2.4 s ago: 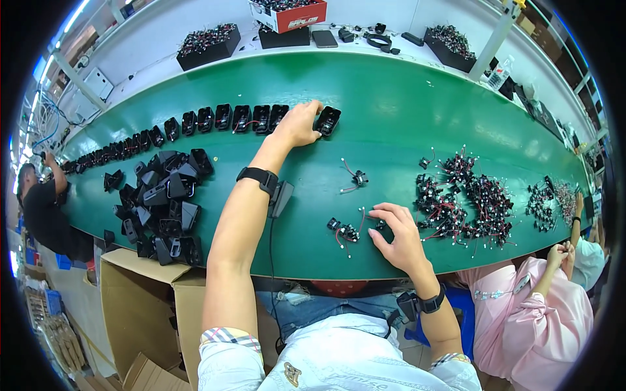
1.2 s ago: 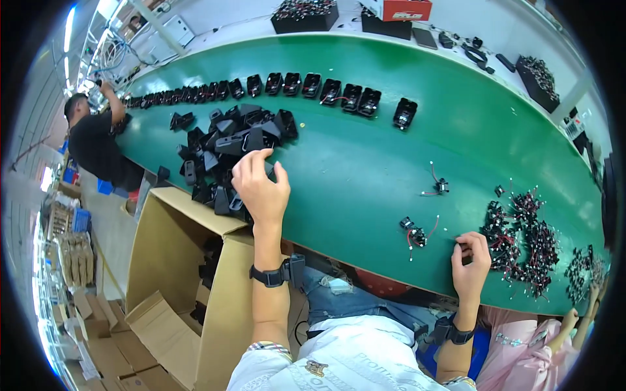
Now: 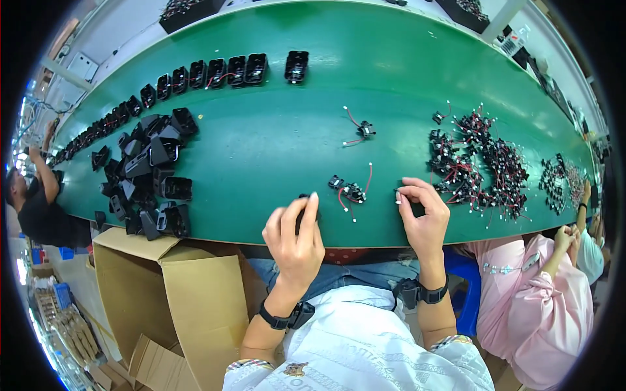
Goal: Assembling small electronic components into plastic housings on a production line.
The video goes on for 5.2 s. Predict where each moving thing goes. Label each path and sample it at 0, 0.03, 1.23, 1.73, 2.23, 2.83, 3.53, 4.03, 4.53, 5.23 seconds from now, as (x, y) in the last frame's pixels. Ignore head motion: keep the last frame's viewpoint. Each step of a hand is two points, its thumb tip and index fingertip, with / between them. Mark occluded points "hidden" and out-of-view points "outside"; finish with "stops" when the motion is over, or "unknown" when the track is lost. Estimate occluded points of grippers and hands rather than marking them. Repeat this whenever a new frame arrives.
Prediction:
black plastic housing: (302, 210) (302, 212) (303, 211) (310, 220) (316, 229) (341, 248) (321, 236) (243, 138) (301, 65) (272, 81)
black plastic housing: (177, 220) (177, 220) (177, 220) (177, 220) (177, 220) (177, 220) (177, 220) (177, 220) (190, 219) (254, 189)
small wired circuit component: (410, 204) (410, 204) (399, 203) (396, 202) (395, 206) (347, 257) (320, 247) (243, 149) (300, 72) (271, 88)
left hand: (306, 221)/(313, 198) (306, 222)/(313, 200) (303, 232)/(296, 192) (316, 244)/(307, 199) (334, 245)/(312, 205) (366, 279)/(340, 224) (326, 243)/(317, 208) (241, 227)/(223, 214) (204, 219)/(189, 209) (268, 197)/(256, 168)
right hand: (403, 196)/(405, 191) (403, 196)/(405, 192) (406, 211)/(409, 199) (402, 209)/(396, 196) (400, 207)/(405, 207) (350, 260)/(354, 253) (346, 261)/(326, 236) (296, 120)/(291, 112) (320, 64)/(323, 61) (366, 141)/(369, 116)

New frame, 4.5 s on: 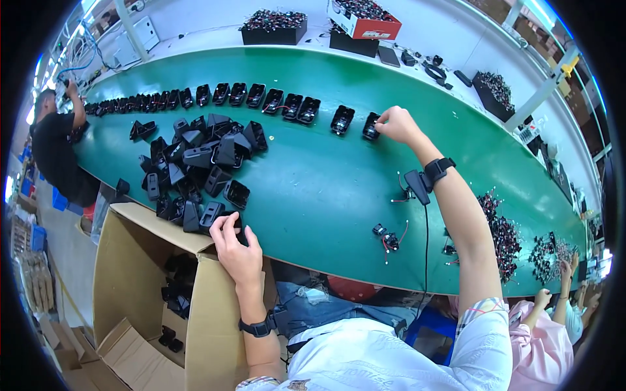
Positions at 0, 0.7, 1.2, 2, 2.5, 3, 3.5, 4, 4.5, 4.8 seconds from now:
black plastic housing: (373, 126) (366, 139) stops
black plastic housing: (233, 225) (310, 216) (334, 230) (359, 259) (361, 253) (361, 253) (361, 253) (362, 262) stops
small wired circuit component: (371, 132) (365, 144) stops
small wired circuit component: hidden (409, 194) (426, 213) (401, 261) (381, 280) (374, 273) (377, 269) (363, 274) stops
left hand: (246, 229)/(236, 215) (318, 227)/(317, 199) (341, 240)/(332, 204) (360, 276)/(359, 238) (371, 285)/(372, 264) (373, 287)/(368, 284) (354, 279)/(358, 233) (354, 285)/(363, 238) (356, 288)/(370, 242) (354, 286)/(370, 240)
right hand: (378, 127)/(379, 125) (402, 201)/(408, 182) (416, 210)/(420, 207) (404, 260)/(397, 248) (374, 290)/(383, 253) (374, 279)/(379, 271) (378, 277)/(379, 273) (368, 283)/(367, 278) (376, 285)/(371, 278) (374, 287)/(370, 279)

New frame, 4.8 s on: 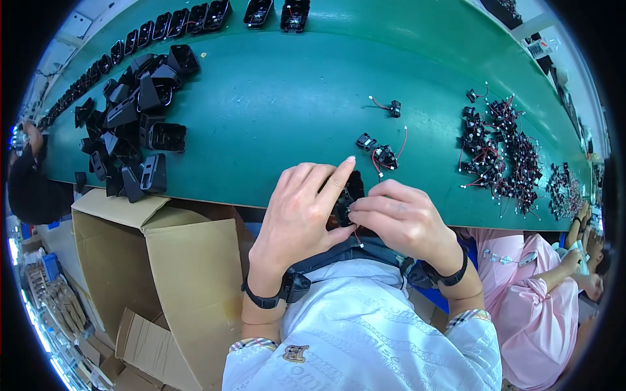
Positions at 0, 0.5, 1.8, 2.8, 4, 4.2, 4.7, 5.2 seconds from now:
black plastic housing: (347, 199) (347, 190) (321, 163) (283, 3) stops
black plastic housing: (167, 137) (167, 137) (167, 137) (235, 135) (378, 189) (384, 193) (369, 205) (364, 213)
small wired circuit component: (349, 212) (344, 202) (318, 171) (298, 13) hidden hidden hidden hidden
small wired circuit component: (394, 109) (394, 109) (394, 109) (394, 109) (390, 203) (393, 207) (383, 212) (381, 232)
left hand: (341, 223)/(354, 159) (347, 209)/(346, 149) (321, 185)/(311, 112) (254, 139)/(224, 118) (381, 213)/(373, 143) (384, 217)/(381, 148) (339, 199)/(378, 175) (329, 155)/(365, 190)
right hand: (367, 225)/(360, 216) (359, 209)/(355, 202) (349, 185)/(310, 120) (369, 66)/(356, 37) (393, 211)/(399, 204) (393, 214)/(402, 207) (384, 219)/(390, 214) (375, 237)/(386, 229)

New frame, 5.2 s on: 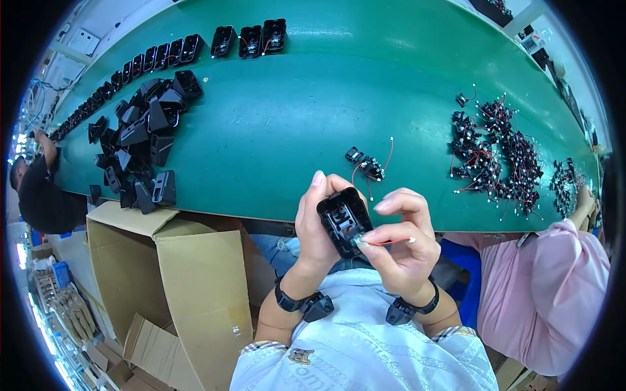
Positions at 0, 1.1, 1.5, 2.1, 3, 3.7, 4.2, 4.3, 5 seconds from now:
black plastic housing: (345, 222) (348, 220) (278, 206) (298, 28) (279, 23) stops
black plastic housing: (188, 85) (188, 85) (188, 85) (188, 85) (289, 163) (308, 165) (314, 168) (313, 167) (320, 172)
small wired circuit component: (359, 239) (349, 227) (305, 209) (298, 35) (283, 29) stops
small wired circuit component: (354, 155) (354, 155) (354, 155) (354, 155) (354, 155) (349, 148) (397, 127) (401, 130) (417, 153)
small wired circuit component: (371, 168) (371, 168) (371, 168) (371, 168) (385, 163) (378, 150) (372, 140) (380, 137) (392, 164)
left hand: (314, 171)/(350, 201) (325, 165)/(359, 190) (307, 140)/(336, 153) (188, 112)/(155, 102) (269, 157)/(282, 130) (327, 190)/(292, 134) (334, 192)/(298, 136) (334, 192)/(296, 137) (339, 197)/(305, 137)
right hand: (358, 244)/(366, 237) (356, 233)/(355, 177) (345, 219)/(318, 146) (302, 54)/(304, 14) (393, 183)/(399, 151) (357, 155)/(355, 141) (391, 135)/(385, 120) (398, 134)/(393, 122) (421, 163)/(423, 148)

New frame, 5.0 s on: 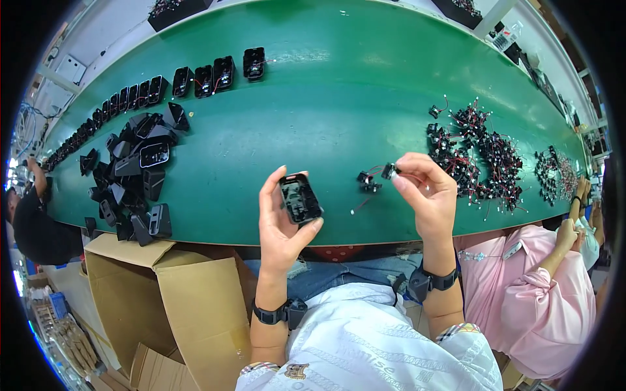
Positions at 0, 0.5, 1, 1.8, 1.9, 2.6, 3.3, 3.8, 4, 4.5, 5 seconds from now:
black plastic housing: (300, 198) (342, 215) (330, 232) (332, 231) (331, 230) (307, 218) (311, 230) (311, 230) (306, 231) (303, 229) (261, 68)
small wired circuit component: (389, 171) (364, 220) (359, 247) (327, 242) (328, 242) (307, 228) (311, 242) (308, 247) (306, 243) (298, 236) (259, 74)
left hand: (321, 220)/(284, 167) (356, 247)/(331, 174) (318, 264)/(338, 198) (292, 202)/(338, 202) (290, 202)/(338, 202) (269, 196)/(315, 187) (274, 202)/(323, 197) (267, 203)/(316, 195) (264, 205)/(313, 196) (267, 196)/(307, 174) (182, 211)/(152, 206)
right hand: (395, 180)/(395, 166) (373, 217)/(379, 214) (362, 246)/(373, 243) (341, 262)/(345, 253) (341, 263)/(345, 244) (330, 239)/(316, 227) (327, 242)/(319, 238) (318, 248)/(321, 243) (317, 245)/(317, 240) (310, 255)/(304, 222) (264, 82)/(264, 59)

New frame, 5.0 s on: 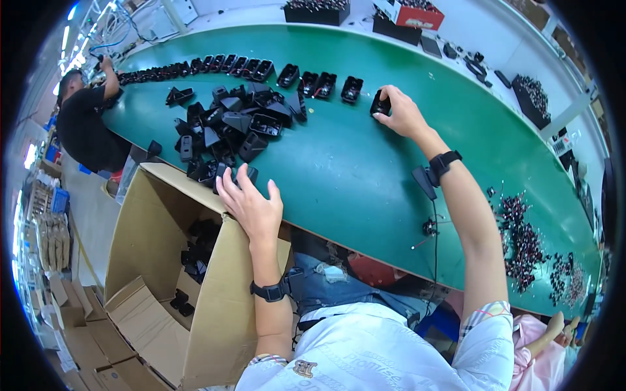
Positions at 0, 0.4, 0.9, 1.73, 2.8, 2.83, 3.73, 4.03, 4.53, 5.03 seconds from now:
black plastic housing: (380, 105) (377, 95) stops
black plastic housing: (245, 180) (217, 166) (241, 158) (311, 198) (405, 229) (404, 228) (405, 244) (402, 242) (414, 252) (413, 249)
bunch of black plastic housings: (262, 123) (262, 123) (253, 131) (345, 163) stops
small wired circuit component: (429, 228) (429, 228) (429, 228) (429, 228) (444, 230) (444, 232) (440, 244) (442, 254) (420, 257) (415, 253)
left hand: (269, 183)/(246, 164) (255, 165)/(225, 149) (260, 160)/(234, 145) (328, 200)/(301, 180) (403, 245)/(401, 211) (402, 246)/(400, 212) (402, 258)/(405, 226) (398, 246)/(405, 223) (404, 250)/(417, 234) (402, 245)/(414, 225)
right hand: (377, 116)/(383, 98) (370, 109)/(373, 89) (260, 146)/(256, 112) (424, 193)/(423, 166) (439, 237)/(451, 210) (439, 238)/(451, 212) (440, 252)/(442, 248) (439, 262)/(447, 265) (418, 267)/(427, 268) (414, 261)/(424, 266)

